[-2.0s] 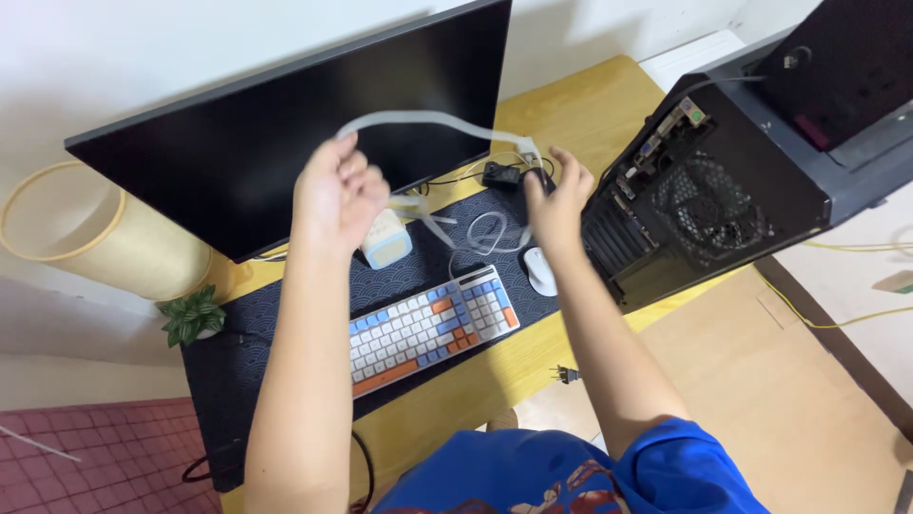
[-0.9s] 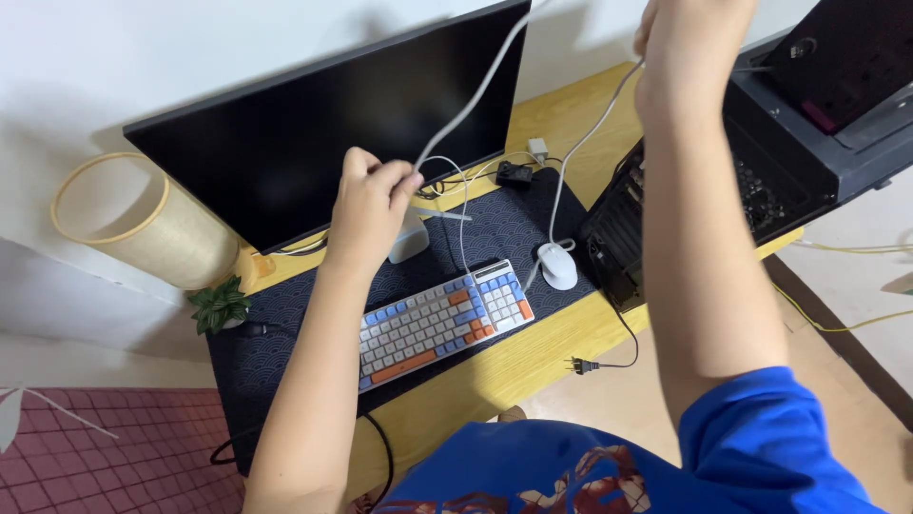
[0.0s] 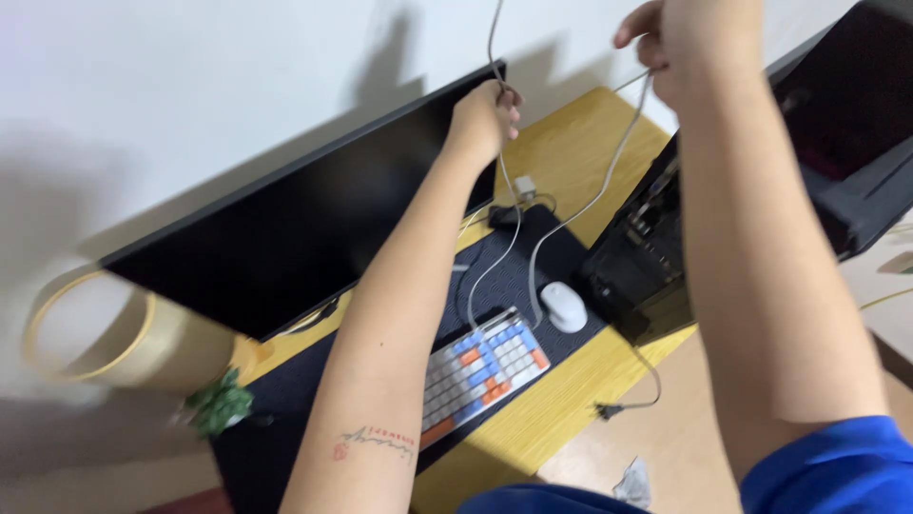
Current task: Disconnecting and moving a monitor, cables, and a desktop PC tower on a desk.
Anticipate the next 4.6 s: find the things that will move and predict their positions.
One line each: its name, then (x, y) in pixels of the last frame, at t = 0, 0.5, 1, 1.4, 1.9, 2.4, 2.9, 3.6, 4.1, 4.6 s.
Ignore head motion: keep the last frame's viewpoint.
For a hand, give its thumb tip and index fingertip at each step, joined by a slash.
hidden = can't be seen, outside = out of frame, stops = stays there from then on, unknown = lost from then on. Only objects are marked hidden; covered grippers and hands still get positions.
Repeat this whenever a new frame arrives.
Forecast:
white USB cable: (494, 40) outside outside (473, 43) (413, 102) (462, 268) (482, 300) (470, 233) (477, 238) (486, 236)
black power adapter: (504, 217) (504, 217) (504, 217) (504, 217) (504, 217) (504, 217) (504, 217) (504, 217) (528, 178) (523, 179)
left hand: (509, 91)/(517, 105) (503, 14)/(505, 25) (460, 53)/(454, 61) (411, 94)/(401, 94) (355, 121)/(350, 130) (403, 78)/(405, 85) (532, 163)/(530, 165) (502, 249)/(509, 245) (492, 253)/(492, 246) (481, 271)/(486, 261)
right hand: outside/(646, 26) outside outside (570, 14)/(559, 17) (520, 68)/(517, 64) (515, 175)/(507, 165) (522, 233)/(517, 228) (540, 210)/(556, 214) (529, 191)/(536, 180) (536, 235)/(529, 226)

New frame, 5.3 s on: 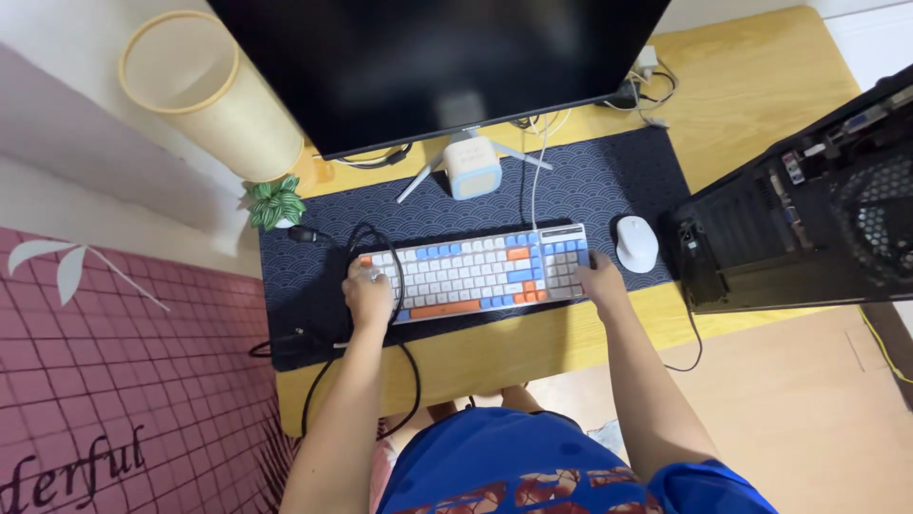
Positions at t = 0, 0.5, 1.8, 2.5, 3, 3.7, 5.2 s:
white, blue and orange keyboard: (474, 274) (479, 274) (475, 265) (455, 292) stops
white mouse: (636, 243) (636, 243) (605, 226) (613, 244) stops
thick black power cable: (402, 336) (402, 336) (345, 322) (328, 372) (410, 369) (656, 456) (506, 358)
left hand: (380, 278)/(362, 257) (382, 273)/(361, 262) (387, 283)/(381, 255) (363, 310)/(359, 265) (355, 286)/(362, 246) (545, 328)/(549, 314) (365, 244)/(356, 226)
right hand: (581, 270)/(585, 254) (575, 256)/(575, 243) (596, 237)/(616, 202) (349, 320)/(353, 266) (476, 235)/(468, 251) outside (555, 289)/(542, 263)

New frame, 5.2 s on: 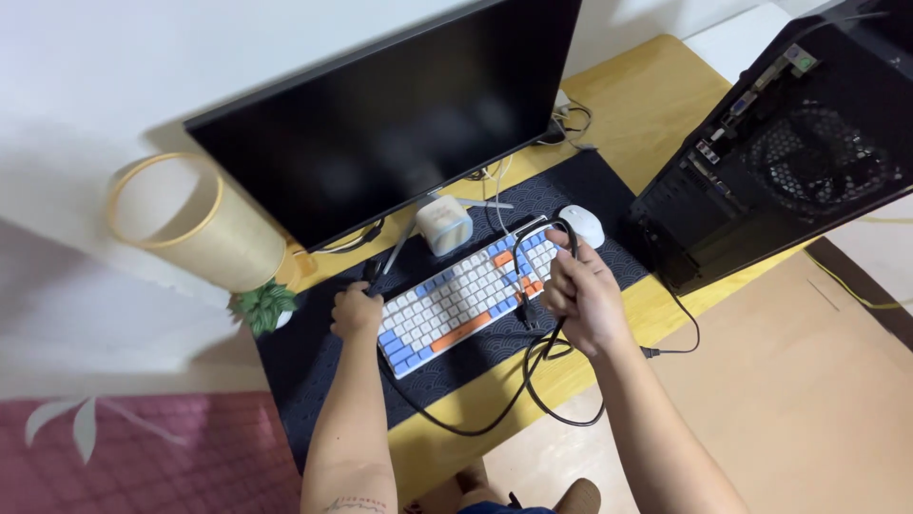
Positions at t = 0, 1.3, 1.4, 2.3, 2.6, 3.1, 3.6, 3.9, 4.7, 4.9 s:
thick black power cable: (539, 336) (610, 346) (628, 351) (631, 310) (649, 324) (624, 323) (623, 336) (614, 336) (572, 340) (578, 340)
thin black cord with plug: (689, 317) (689, 317) (689, 317) (689, 317) (689, 317) (671, 303) (750, 235) (797, 185) (886, 61) (791, 121)
left hand: (379, 296)/(365, 284) (566, 222)/(571, 247) (591, 219)/(597, 243) (612, 109)/(617, 100) (630, 121)/(641, 105) (623, 177)/(629, 166) (681, 264)/(668, 253) (667, 266)/(649, 260) (535, 264)/(538, 259) (540, 264)/(542, 259)
right hand: (566, 252)/(549, 237) (638, 272)/(616, 258) (643, 275)/(620, 257) (553, 380)/(570, 290) (636, 308)/(657, 295) (658, 314)/(654, 316) (720, 252)/(704, 236) (733, 205)/(726, 180) (795, 68)/(806, 56) (743, 113)/(752, 90)

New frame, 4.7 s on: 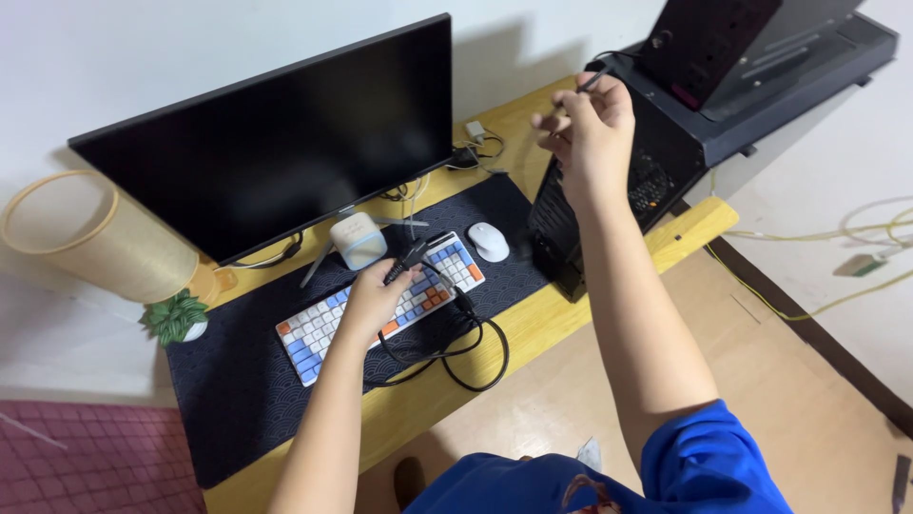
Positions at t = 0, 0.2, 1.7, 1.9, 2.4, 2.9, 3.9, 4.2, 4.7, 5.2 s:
thick black power cable: (449, 340) (454, 340) (444, 343) (446, 343) (332, 376) (326, 251) (328, 307) (314, 252) (329, 253) (331, 263)
thin black cord with plug: (588, 86) (568, 134) (443, 256) stops
left hand: (411, 271)/(418, 267) (415, 271)/(421, 268) (401, 335)/(416, 315) (359, 380)/(368, 368) (272, 366)/(282, 326) (287, 280)/(300, 313) (223, 240)/(255, 298) (307, 206)/(304, 209) (341, 225)/(359, 237) (268, 183)/(271, 192)
right hand: (570, 94)/(580, 84) (565, 132)/(571, 114) (447, 213)/(426, 231) (431, 218)/(423, 226) (337, 308)/(342, 293) (359, 251)/(374, 241) (370, 277)/(377, 274) (349, 287)/(349, 280) (364, 281)/(357, 261) (360, 286)/(371, 283)

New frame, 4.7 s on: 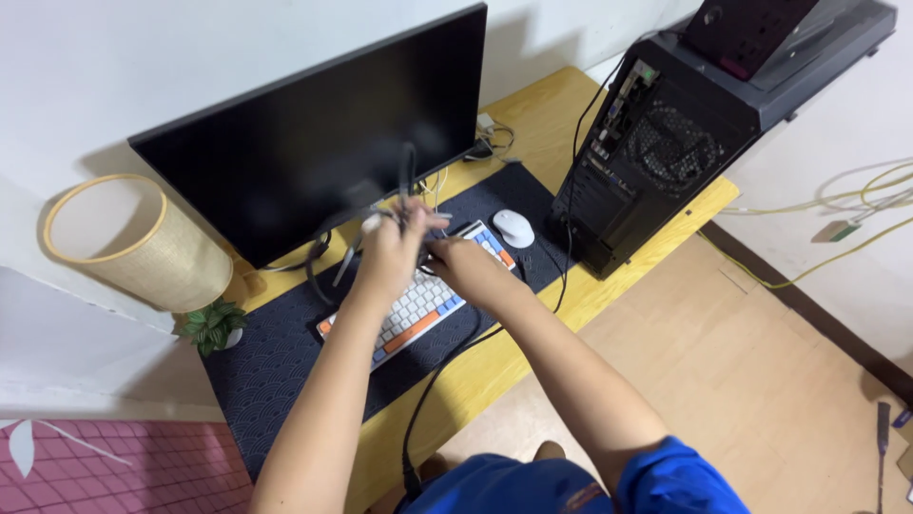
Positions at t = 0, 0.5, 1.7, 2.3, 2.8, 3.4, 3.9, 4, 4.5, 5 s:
thick black power cable: (399, 236) (403, 245) (430, 246) (452, 267) (444, 242) (404, 225) (445, 247) (451, 249) (417, 224) (451, 244)
left hand: (421, 203)/(432, 216) (347, 164)/(346, 174) (448, 228)/(451, 236) (467, 306)/(469, 323) (447, 241)/(437, 209) (364, 183)/(369, 179) (448, 230)/(440, 211) (453, 246)/(459, 222) (392, 197)/(392, 190) (455, 243)/(453, 225)
right hand: (431, 262)/(420, 244) (426, 268)/(434, 265) (453, 260)/(454, 234) (478, 271)/(445, 233) (454, 242)/(451, 214) (466, 263)/(467, 239) (480, 245)/(477, 230) (472, 251)/(474, 220) (499, 225)/(496, 226) (479, 244)/(497, 227)

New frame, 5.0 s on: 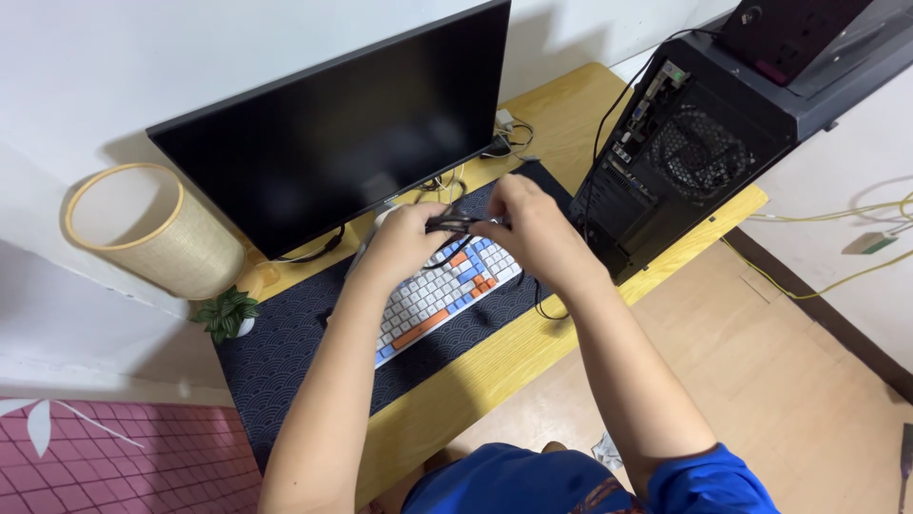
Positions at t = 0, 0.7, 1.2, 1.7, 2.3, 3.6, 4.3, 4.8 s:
thick black power cable: (449, 231) (517, 242) (554, 268) (482, 242) (398, 307) (297, 426) (283, 412) (283, 412)
thin black cord with plug: (588, 200) (588, 200) (588, 200) (588, 200) (588, 200) (588, 200) (571, 319) (531, 309)
left hand: (454, 231)/(453, 212) (501, 243)/(501, 232) (544, 277)/(538, 286) (434, 251)/(448, 259) (358, 316)/(344, 300) (280, 430)/(265, 415) (375, 352)/(376, 341) (529, 304)/(532, 299)
right hand: (476, 233)/(495, 215) (535, 219)/(537, 202) (543, 257)/(556, 206) (512, 273)/(495, 255) (437, 278)/(436, 276) (349, 433)/(378, 425) (402, 362)/(415, 379) (565, 316)/(555, 328)

